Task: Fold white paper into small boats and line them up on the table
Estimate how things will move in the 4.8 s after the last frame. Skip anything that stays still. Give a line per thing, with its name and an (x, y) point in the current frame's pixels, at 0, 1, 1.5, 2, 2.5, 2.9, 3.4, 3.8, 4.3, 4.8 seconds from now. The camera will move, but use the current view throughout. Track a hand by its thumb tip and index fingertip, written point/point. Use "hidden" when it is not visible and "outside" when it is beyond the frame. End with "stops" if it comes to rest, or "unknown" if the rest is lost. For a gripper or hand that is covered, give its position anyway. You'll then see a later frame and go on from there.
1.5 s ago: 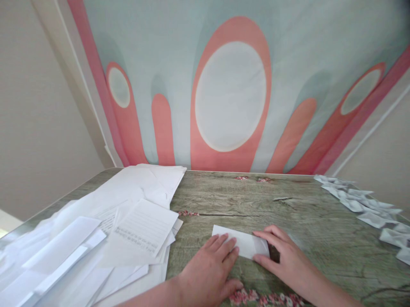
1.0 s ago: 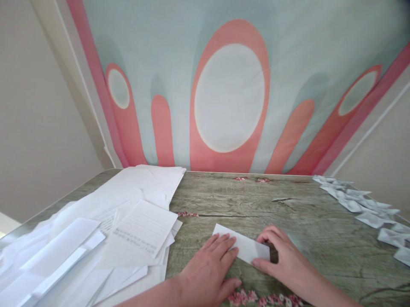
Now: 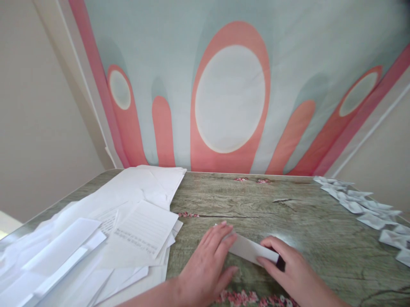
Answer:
folded white paper sheet: (247, 249) (242, 252) (244, 254) (246, 252) (246, 251) (248, 256) (241, 258) (242, 250) (242, 248) (234, 231)
left hand: (231, 268)/(239, 239) (227, 250)/(226, 246) (229, 252)/(232, 249) (232, 258)/(234, 246) (230, 255)/(235, 260) (228, 258)/(236, 263) (230, 271)/(243, 260) (228, 269)/(238, 254) (226, 267)/(238, 258) (223, 241)/(221, 254)
right hand: (262, 258)/(262, 258) (264, 258)/(255, 254) (261, 258)/(255, 253) (261, 258)/(256, 255) (261, 278)/(251, 246) (272, 258)/(252, 251) (272, 269)/(248, 256) (276, 266)/(250, 256) (269, 255)/(248, 249) (251, 233)/(257, 246)

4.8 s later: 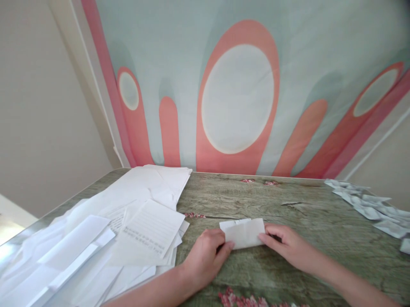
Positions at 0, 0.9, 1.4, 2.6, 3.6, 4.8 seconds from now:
left hand: (231, 243)/(229, 257) (255, 289)/(252, 244) (255, 290)/(252, 245) (252, 283)/(252, 246) (242, 262)/(242, 237) (235, 251)/(241, 238)
right hand: (260, 236)/(267, 250) (256, 233)/(256, 230) (254, 234)/(246, 220) (255, 242)/(247, 229) (251, 243)/(242, 228) (245, 254)/(239, 235)

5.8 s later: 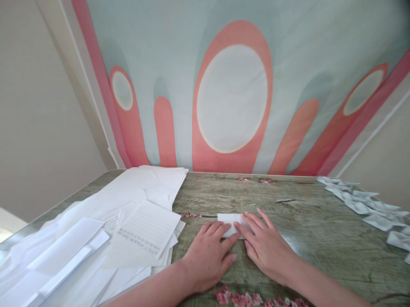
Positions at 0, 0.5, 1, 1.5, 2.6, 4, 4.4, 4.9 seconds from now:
left hand: (238, 258)/(241, 237) (238, 257)/(241, 238) (237, 257)/(240, 236) (239, 260)/(238, 238) (239, 262)/(240, 239) (229, 253)/(223, 237) (227, 248)/(225, 241) (237, 263)/(236, 245)
right hand: (246, 240)/(235, 225) (248, 242)/(234, 225) (245, 250)/(234, 235) (242, 263)/(235, 237) (252, 254)/(251, 240) (257, 239)/(247, 238) (260, 237)/(249, 241) (251, 249)/(246, 254)

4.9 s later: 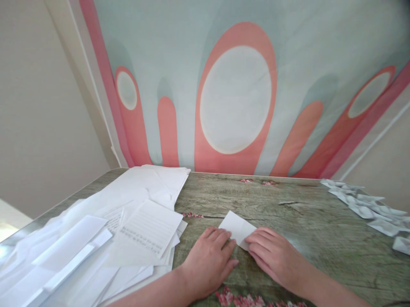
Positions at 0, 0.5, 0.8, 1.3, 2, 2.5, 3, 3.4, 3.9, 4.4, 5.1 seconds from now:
left hand: (239, 265)/(238, 246) (237, 263)/(238, 245) (238, 263)/(239, 246) (241, 267)/(241, 242) (241, 266)/(241, 242) (241, 267)/(241, 242) (241, 265)/(241, 243) (241, 265)/(242, 242) (241, 263)/(241, 242) (242, 265)/(241, 241) (234, 252)/(233, 241)
right hand: (253, 251)/(248, 256) (253, 245)/(251, 250) (251, 236)/(256, 245) (249, 233)/(253, 241) (248, 232)/(254, 239) (247, 232)/(254, 239) (249, 232)/(251, 232) (246, 235)/(249, 230) (257, 234)/(257, 216) (253, 241)/(245, 234) (250, 248)/(243, 244)

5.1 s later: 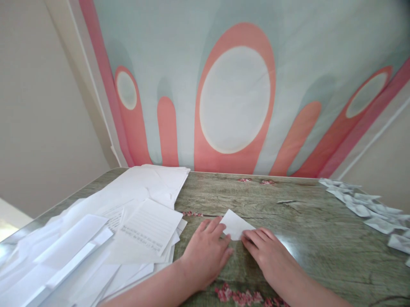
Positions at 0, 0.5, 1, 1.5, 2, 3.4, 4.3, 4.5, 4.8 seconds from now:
left hand: (233, 249)/(232, 239) (223, 242)/(220, 227) (224, 242)/(231, 237) (229, 248)/(232, 241) (229, 251)/(234, 248) (229, 250)/(237, 249) (227, 235)/(227, 242) (225, 233)/(225, 240) (224, 233)/(224, 239)
right hand: (249, 246)/(242, 242) (253, 246)/(242, 241) (256, 246)/(240, 241) (253, 244)/(240, 241) (248, 247)/(240, 242) (252, 249)/(238, 240) (246, 245)/(241, 247) (251, 247)/(236, 239) (258, 252)/(234, 244)

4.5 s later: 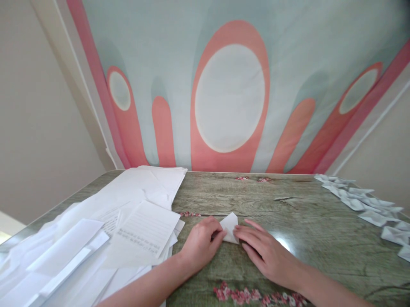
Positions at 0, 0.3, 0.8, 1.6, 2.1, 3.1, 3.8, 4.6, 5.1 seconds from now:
right hand: (248, 245)/(233, 238) (256, 250)/(232, 243) (253, 250)/(231, 245) (254, 251)/(232, 245) (255, 250)/(232, 245) (246, 251)/(229, 242) (250, 251)/(230, 242) (243, 251)/(231, 242) (243, 256)/(230, 241)

